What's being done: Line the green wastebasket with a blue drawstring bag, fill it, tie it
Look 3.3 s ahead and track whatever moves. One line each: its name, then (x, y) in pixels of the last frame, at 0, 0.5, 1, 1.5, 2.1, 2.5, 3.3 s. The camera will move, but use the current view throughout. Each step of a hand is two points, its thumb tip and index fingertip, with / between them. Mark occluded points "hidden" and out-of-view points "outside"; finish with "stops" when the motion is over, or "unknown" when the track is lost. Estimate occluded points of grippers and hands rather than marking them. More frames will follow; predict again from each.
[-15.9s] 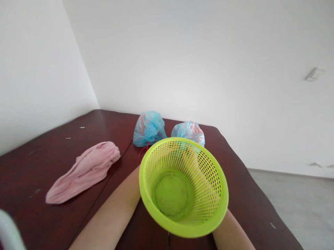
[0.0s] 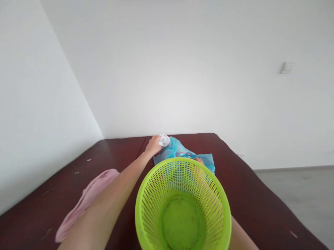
blue drawstring bag: hidden hidden (240, 191) (253, 238) outside outside outside
white and orange plastic bag: (163, 141) (142, 160) (141, 161) stops
left hand: (162, 144)/(162, 138) (149, 171)/(152, 162) (151, 173)/(150, 158) (126, 165)/(125, 158) outside outside outside/(223, 219)

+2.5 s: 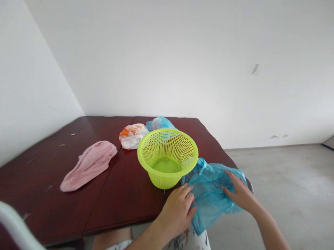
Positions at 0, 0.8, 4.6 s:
blue drawstring bag: (214, 192) (216, 187) (212, 153)
left hand: (196, 210)/(195, 204) (212, 196)/(197, 170) (161, 129)/(162, 131)
right hand: (221, 186)/(222, 171) (210, 171)/(211, 160) (162, 131)/(162, 129)

